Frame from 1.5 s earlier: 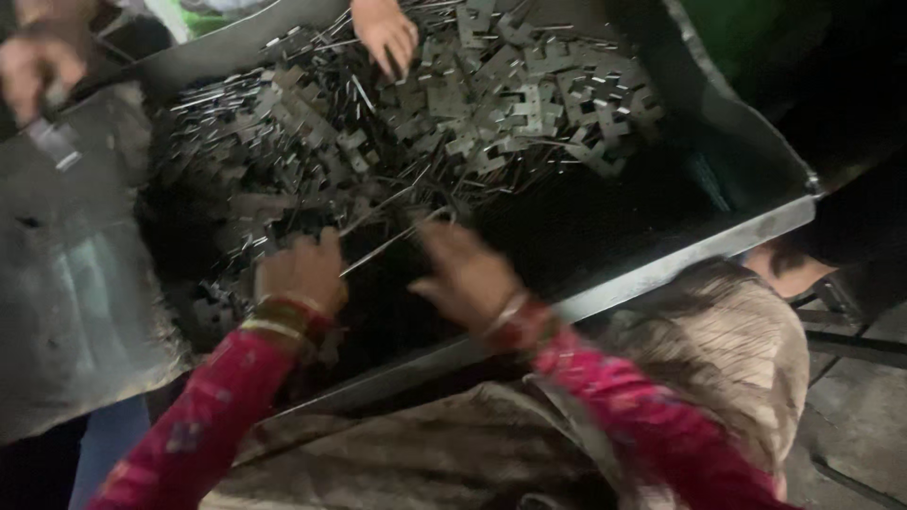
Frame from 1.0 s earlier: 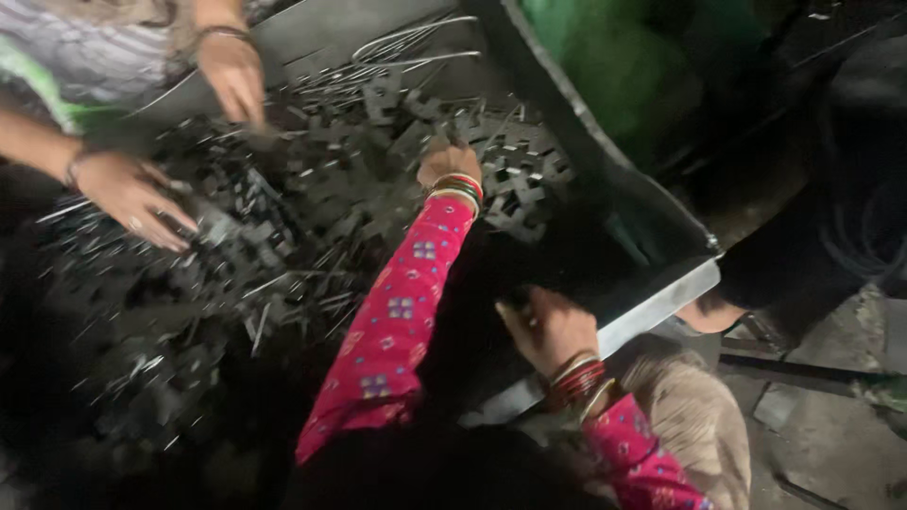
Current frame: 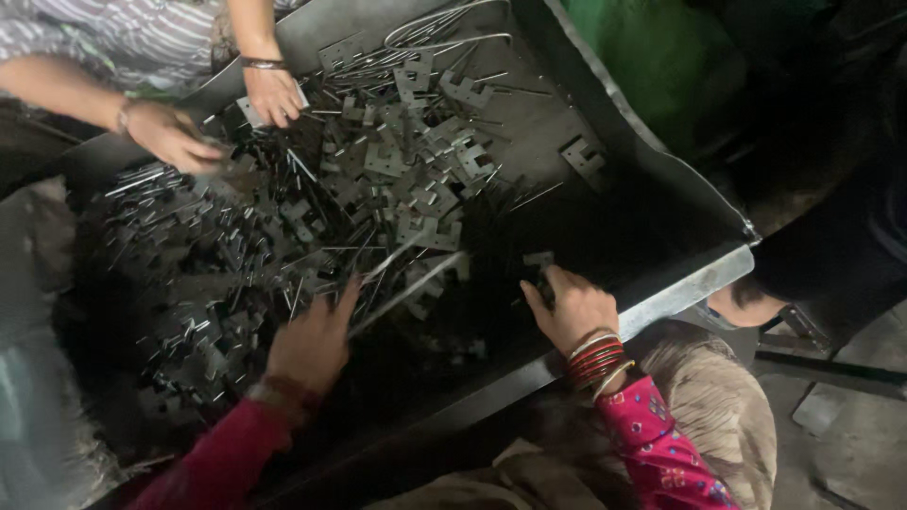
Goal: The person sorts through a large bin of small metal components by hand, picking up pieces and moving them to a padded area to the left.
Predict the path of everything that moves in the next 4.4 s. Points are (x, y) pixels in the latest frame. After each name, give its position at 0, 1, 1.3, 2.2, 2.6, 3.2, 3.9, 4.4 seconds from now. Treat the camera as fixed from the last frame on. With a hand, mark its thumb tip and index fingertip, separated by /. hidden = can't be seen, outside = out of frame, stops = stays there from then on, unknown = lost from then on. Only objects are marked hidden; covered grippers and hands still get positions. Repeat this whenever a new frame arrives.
bent metal wire tongs: (401, 280) (326, 261) (532, 246) (449, 280) (464, 301) (402, 333) (401, 268) (294, 273)
left hand: (336, 330)/(354, 273) (281, 320)/(284, 267) (471, 280)/(482, 243) (380, 326)/(403, 276) (412, 312)/(447, 273) (335, 372)/(360, 323) (353, 310)/(357, 286) (297, 354)/(281, 332)
right hand: (525, 285)/(550, 284) (562, 264)/(570, 252) (637, 263)/(627, 244) (618, 249)/(607, 242) (618, 248)/(605, 235) (604, 248)/(593, 241) (603, 243)/(590, 236) (563, 242)/(570, 244)

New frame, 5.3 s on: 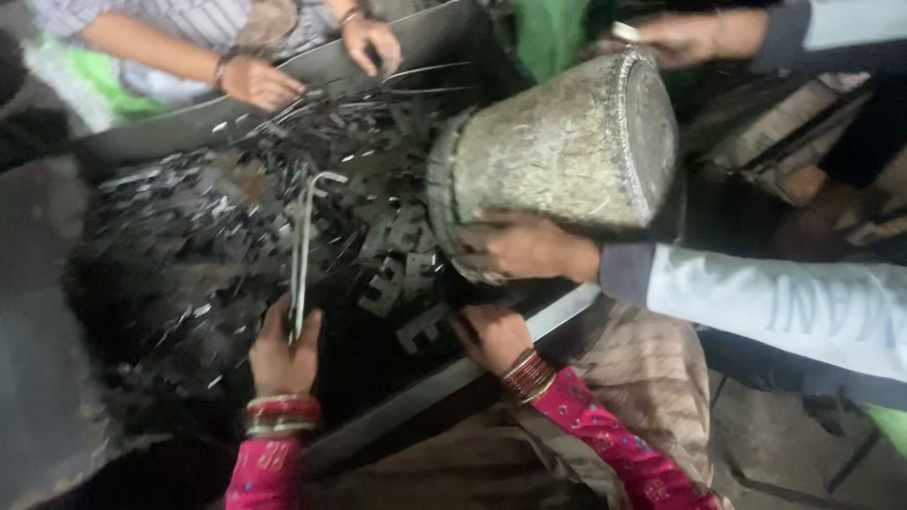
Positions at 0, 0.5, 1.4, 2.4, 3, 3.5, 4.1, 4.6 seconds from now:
bent metal wire tongs: (303, 248) (267, 277) (280, 310) (139, 401) (153, 396) (223, 393) (417, 250) (484, 268)
left hand: (312, 312)/(288, 295) (317, 316)/(295, 301) (395, 298)/(402, 287) outside outside (14, 408)/outside (274, 334)/(260, 326) (274, 344)/(277, 344)
right hand: (457, 327)/(467, 322) (456, 329)/(467, 323) (439, 315)/(443, 307) (269, 335)/(254, 313) (314, 331)/(294, 306) (368, 328)/(331, 303) (488, 262)/(513, 228) (392, 337)/(389, 312)

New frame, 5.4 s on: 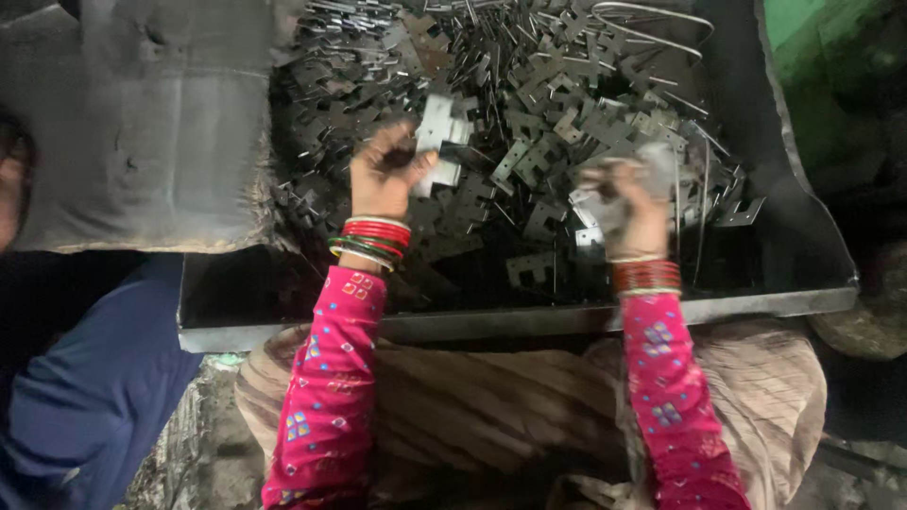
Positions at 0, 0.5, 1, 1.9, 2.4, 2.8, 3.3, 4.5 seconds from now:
notched metal hinge: (442, 142) (434, 166) (491, 217) (182, 136) (182, 136) (182, 136) hidden hidden
notched metal hinge: hidden hidden hidden hidden hidden hidden (492, 160) (142, 141)
left hand: (432, 161)/(413, 129) (423, 159)/(428, 155) (497, 242)/(483, 221) (419, 159)/(403, 146) (481, 228)/(471, 214) (466, 215)/(462, 195) (479, 177)/(472, 164) (292, 109)/(239, 73)
right hand: (619, 173)/(617, 163) (522, 196)/(532, 189) (518, 209)/(501, 206) (548, 233)/(562, 215) (705, 189)/(661, 170) (540, 235)/(560, 231) (623, 209)/(620, 206) (548, 219)/(570, 213)

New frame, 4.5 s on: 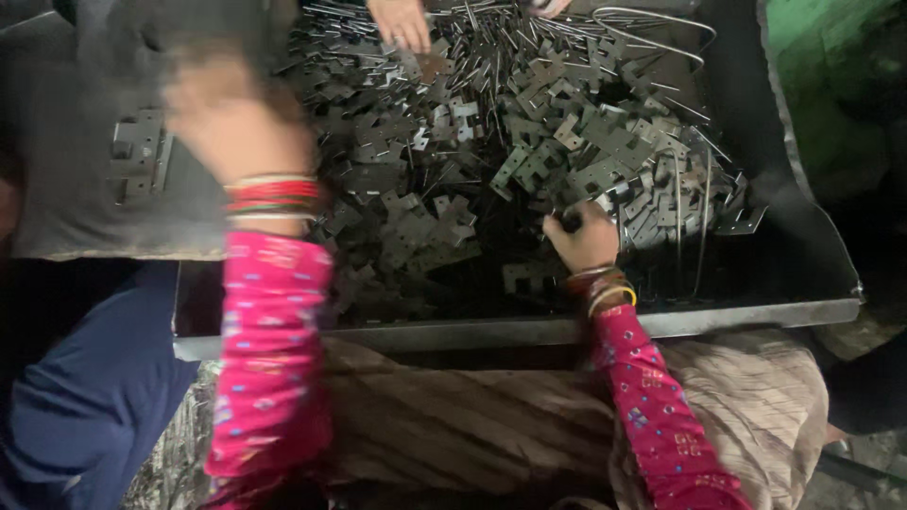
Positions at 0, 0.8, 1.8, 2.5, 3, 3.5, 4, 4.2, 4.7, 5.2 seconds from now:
notched metal hinge: hidden hidden (485, 155) (301, 152) (145, 150) stops
notched metal hinge: hidden hidden hidden hidden hidden (480, 193) (489, 204) (479, 172) (483, 169) (490, 160)
left hand: (288, 109)/(233, 72) (461, 219)/(441, 199) (456, 171)/(456, 151) (243, 104)/(211, 87) (475, 235)/(471, 227) (467, 180)/(462, 181) (490, 200)/(487, 186) (481, 153)/(480, 144) (474, 140)/(478, 138) (466, 178)/(464, 162)
right hand: (552, 223)/(575, 218) (508, 231)/(519, 217) (561, 230)/(556, 217) (536, 237)/(546, 232) (538, 275)/(523, 252) (577, 251)/(576, 236) (576, 219)/(567, 204) (506, 247)/(503, 236) (626, 212)/(606, 211) (538, 226)/(556, 211)

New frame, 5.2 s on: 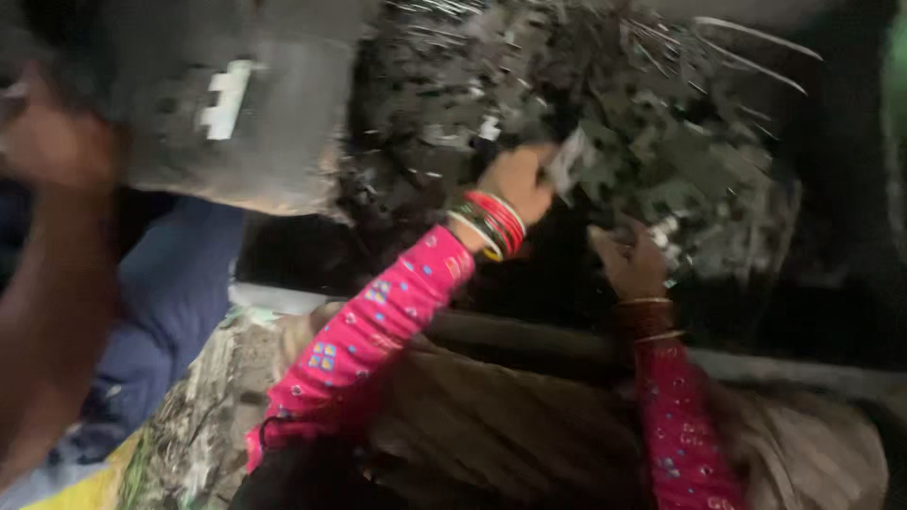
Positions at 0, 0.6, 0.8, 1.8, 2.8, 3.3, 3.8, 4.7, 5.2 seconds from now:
notched metal hinge: (568, 160) (285, 118) (190, 104) (190, 104) (190, 104) hidden hidden hidden hidden
notched metal hinge: hidden hidden hidden (541, 196) (351, 50) (301, 83) stops
left hand: (541, 175)/(541, 159) (198, 120)/(195, 127) (391, 98)/(382, 103) (530, 210)/(519, 193) (349, 74)/(351, 86) (441, 120)/(420, 105) (515, 210)/(514, 185) (369, 274)/(383, 242) (336, 310)/(342, 296)
right hand: (600, 236)/(621, 224) (604, 243)/(634, 241) (612, 238)/(628, 238) (567, 272)/(570, 259) (535, 281)/(546, 261) (524, 286)/(536, 268) (601, 269)/(596, 258) (584, 318)/(571, 318) (590, 332)/(574, 326)

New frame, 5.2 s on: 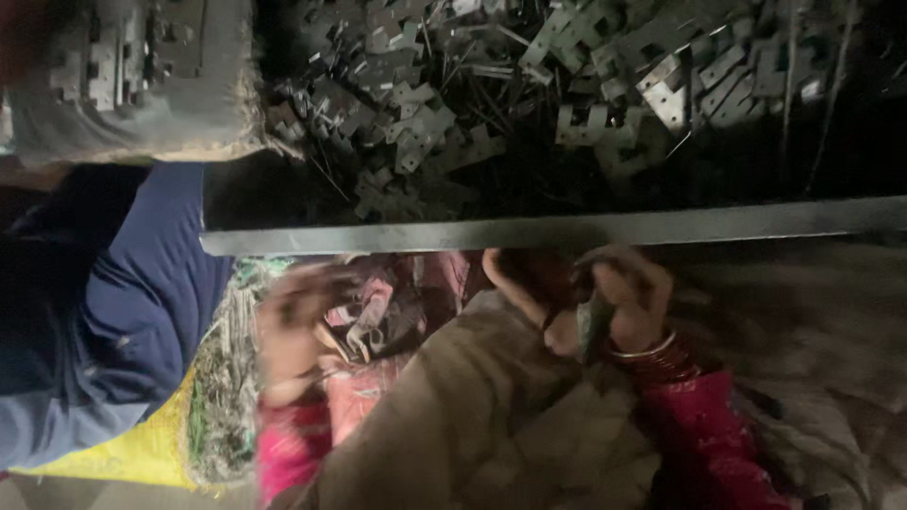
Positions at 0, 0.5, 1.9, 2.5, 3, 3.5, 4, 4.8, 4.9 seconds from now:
dark red cloth rag: hidden hidden hidden (688, 217) (675, 142) (767, 94) (744, 161) (762, 159) (748, 177)
left hand: (321, 285)/(325, 269) (454, 271)/(460, 260) (680, 279)/(703, 264) (634, 199)/(658, 193) (649, 65)/outside (634, 169)/(706, 150) (653, 141)/(681, 112) (733, 281)/(748, 195) (751, 312)/(762, 203)
right hand: (607, 267)/(589, 261) (906, 284)/(827, 272) outside (733, 227)/(776, 181) (652, 204)/(748, 113) (661, 163)/(674, 134) (767, 183)/(733, 145) (758, 178)/(758, 148) (766, 174)/(737, 167)

